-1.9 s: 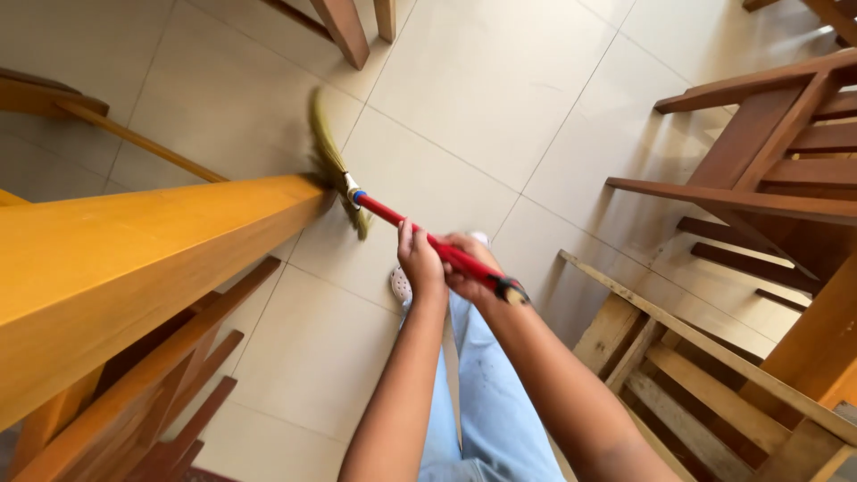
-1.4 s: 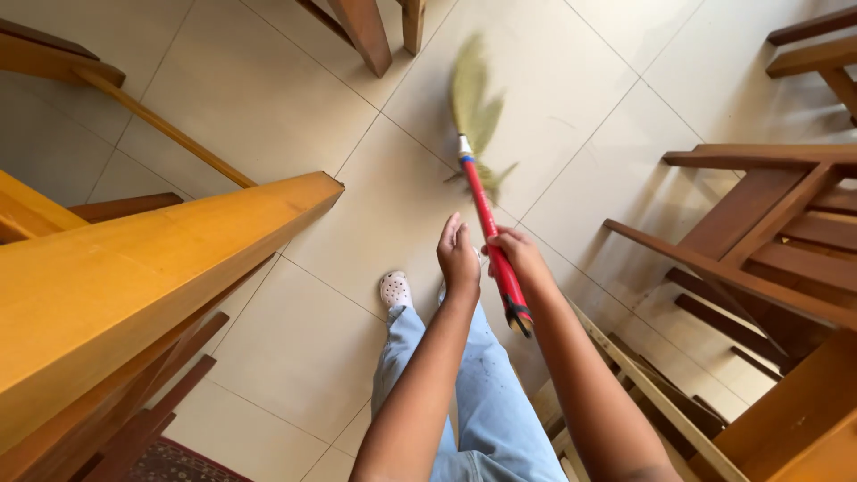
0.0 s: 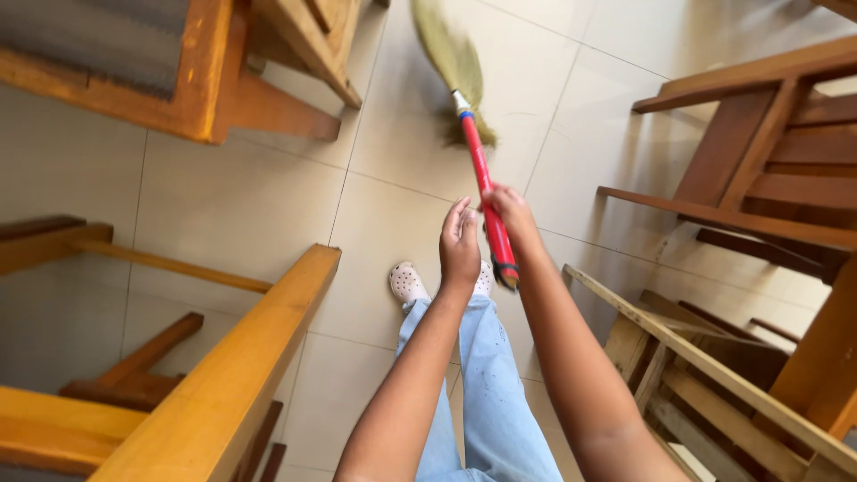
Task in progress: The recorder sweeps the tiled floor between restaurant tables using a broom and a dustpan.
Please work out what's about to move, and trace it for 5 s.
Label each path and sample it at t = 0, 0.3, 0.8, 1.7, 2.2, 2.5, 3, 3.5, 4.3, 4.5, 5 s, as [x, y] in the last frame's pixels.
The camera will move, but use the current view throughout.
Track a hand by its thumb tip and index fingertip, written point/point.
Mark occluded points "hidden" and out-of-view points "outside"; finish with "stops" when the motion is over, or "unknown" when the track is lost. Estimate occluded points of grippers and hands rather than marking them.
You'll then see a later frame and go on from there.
grass broom with red handle: [473, 138] [490, 204] [568, 309] [594, 440] [570, 238] [618, 211] [626, 321] [596, 195] [647, 255] [617, 237] [641, 64]
left hand: [472, 214]/[474, 202] [536, 252]/[549, 236] [603, 331]/[625, 326] [577, 427]/[587, 422] [567, 281]/[565, 270] [609, 260]/[609, 247] [629, 340]/[630, 332] [607, 223]/[601, 215] [638, 264]/[644, 267] [612, 233]/[615, 235] [643, 97]/[636, 91]
right hand: [490, 195]/[486, 187] [547, 262]/[524, 252] [611, 331]/[577, 314] [600, 450]/[587, 437] [550, 269]/[542, 267] [603, 268]/[597, 260] [622, 353]/[616, 343] [578, 224]/[571, 225] [643, 278]/[634, 272] [605, 248]/[598, 247] [620, 114]/[610, 113]

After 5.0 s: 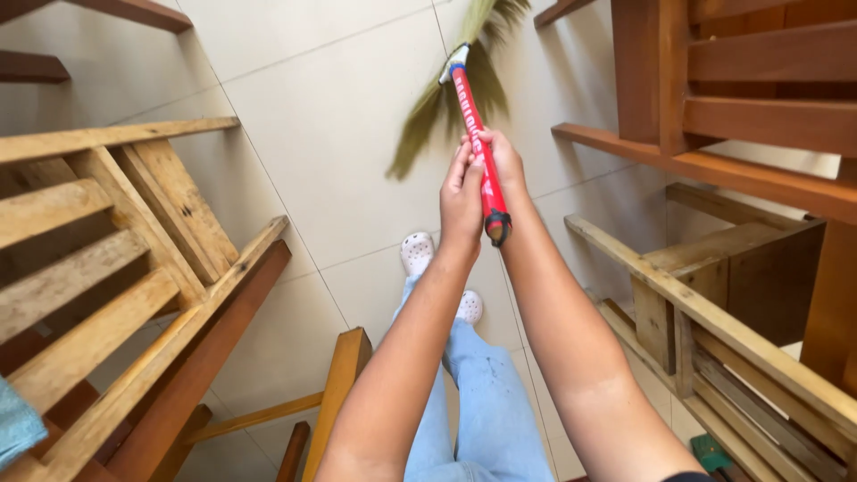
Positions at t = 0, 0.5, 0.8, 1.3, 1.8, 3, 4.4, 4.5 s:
grass broom with red handle: [463, 91] [577, 154] [537, 151] outside outside outside outside outside
left hand: [473, 159]/[471, 138] [591, 174]/[595, 194] [549, 160]/[558, 175] outside outside outside outside outside
right hand: [485, 134]/[475, 138] [602, 193]/[590, 200] [554, 160]/[546, 166] outside [523, 42]/[506, 38] outside outside outside

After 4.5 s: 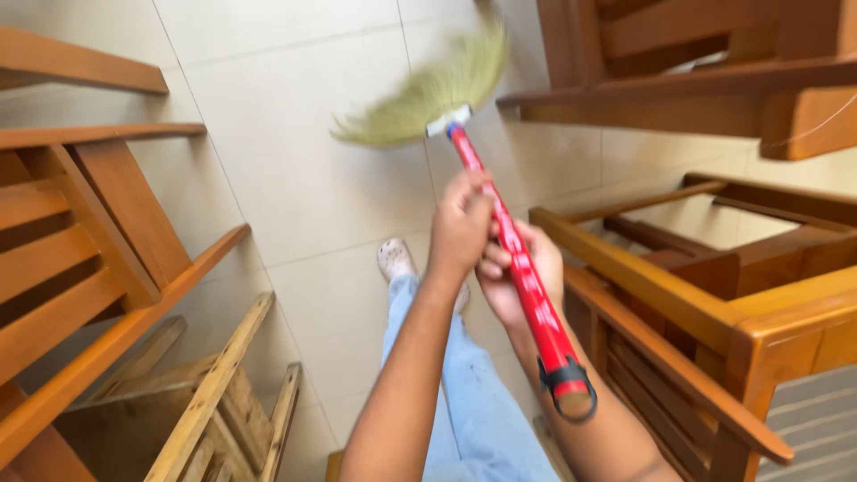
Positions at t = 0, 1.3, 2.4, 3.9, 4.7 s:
grass broom with red handle: [466, 150] outside [258, 385] [225, 245] [244, 87]
left hand: [481, 192]/[477, 170] [402, 61]/[395, 44] [284, 361]/[283, 342] [276, 236]/[275, 225] [290, 108]/[292, 111]
right hand: [517, 220]/[498, 220] [431, 73]/[423, 56] [279, 371]/[280, 363] [288, 255]/[279, 243] [306, 94]/[300, 84]

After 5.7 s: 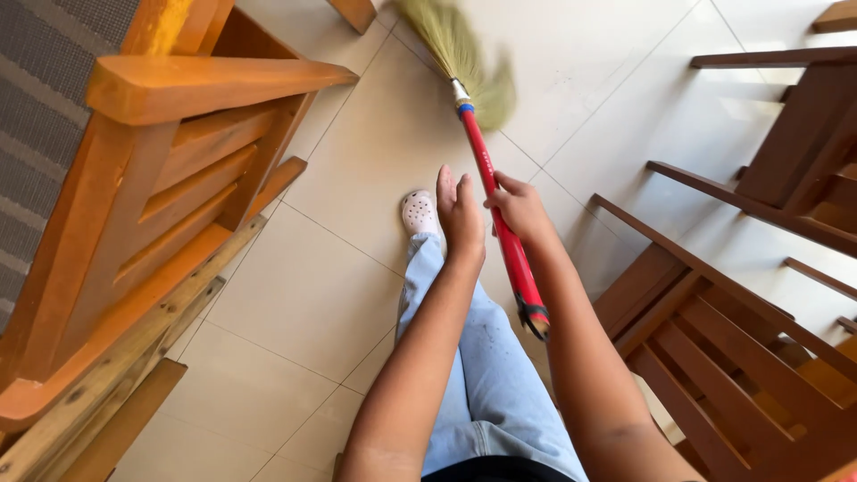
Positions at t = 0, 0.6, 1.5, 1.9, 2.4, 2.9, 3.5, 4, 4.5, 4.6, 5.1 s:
grass broom with red handle: [474, 134] [467, 84] [481, 39] [513, 104] [671, 19] [730, 28] [685, 214] [629, 313] [670, 110] [713, 50] outside
left hand: [464, 180]/[446, 168] [470, 149]/[459, 136] [514, 96]/[501, 80] [537, 136]/[520, 130] [663, 72]/[650, 59] [711, 81]/[709, 76] [660, 278]/[665, 258] [628, 340]/[618, 324] [673, 127]/[671, 133] [711, 69]/[707, 74] [823, 41]/[812, 36]
right hand: [493, 200]/[491, 176] [477, 123]/[471, 125] [527, 134]/[511, 108] [529, 136]/[519, 140] [660, 87]/[655, 66] [756, 93]/[725, 88] [670, 296]/[658, 269] [636, 355]/[621, 342] [648, 134]/[640, 133] [684, 84]/[675, 82] [826, 67]/[809, 41]

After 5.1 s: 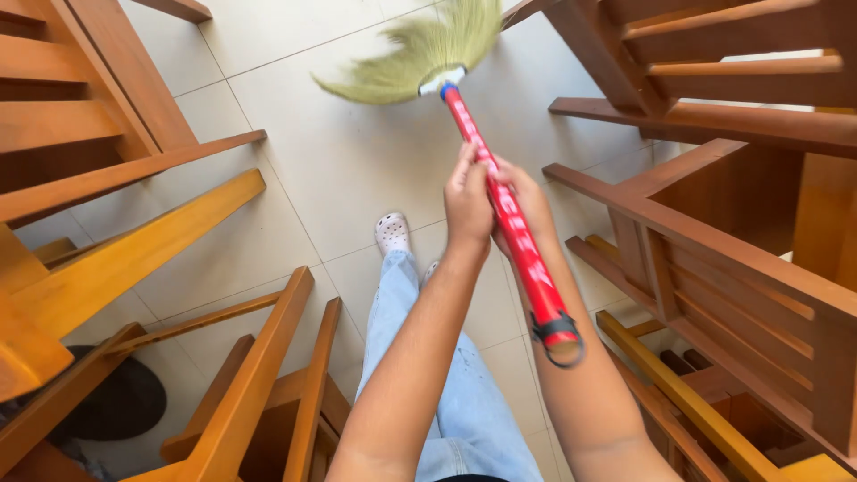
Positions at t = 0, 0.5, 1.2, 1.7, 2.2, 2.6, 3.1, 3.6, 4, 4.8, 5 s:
grass broom with red handle: [459, 114] [452, 175] outside [338, 156] [299, 290] [349, 197] [279, 156] [193, 120] [281, 43] outside outside
left hand: [477, 163]/[476, 138] [463, 168]/[475, 165] [372, 42]/[363, 35] [389, 160]/[375, 140] [338, 274]/[327, 269] [363, 232]/[361, 224] [343, 180]/[339, 164] [270, 110]/[261, 118] [294, 26]/[296, 20] outside outside
right hand: [498, 171]/[475, 152] [470, 164]/[475, 164] [420, 17]/[400, 38] [402, 163]/[389, 168] [365, 287]/[360, 285] [381, 200]/[384, 204] [375, 185]/[353, 173] [265, 112]/[256, 120] [327, 47]/[329, 58] outside outside

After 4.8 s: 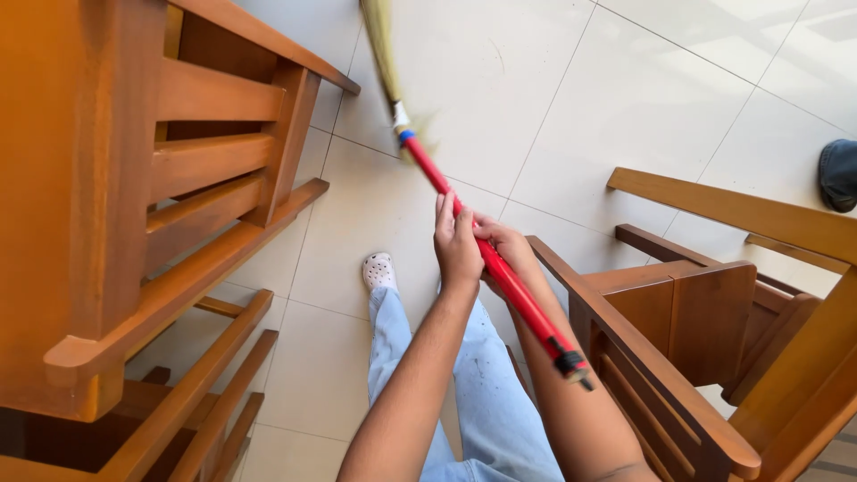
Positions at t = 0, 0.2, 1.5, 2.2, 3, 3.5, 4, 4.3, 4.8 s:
grass broom with red handle: [422, 159] [400, 180] [537, 155] [656, 18] [654, 156] [733, 2] [851, 75] [801, 114] outside
left hand: [464, 205]/[456, 187] [461, 216]/[445, 201] [571, 164]/[564, 150] [613, 72]/[606, 68] [671, 154]/[666, 175] [728, 25]/[722, 29] [832, 119]/[815, 118] [743, 126]/[745, 136] outside
right hand: [477, 223]/[460, 207] [471, 223]/[458, 225] [606, 165]/[586, 168] [652, 44]/[646, 41] [672, 164]/[666, 165] [707, 38]/[691, 44] [844, 126]/[821, 109] [755, 128]/[759, 127] outside

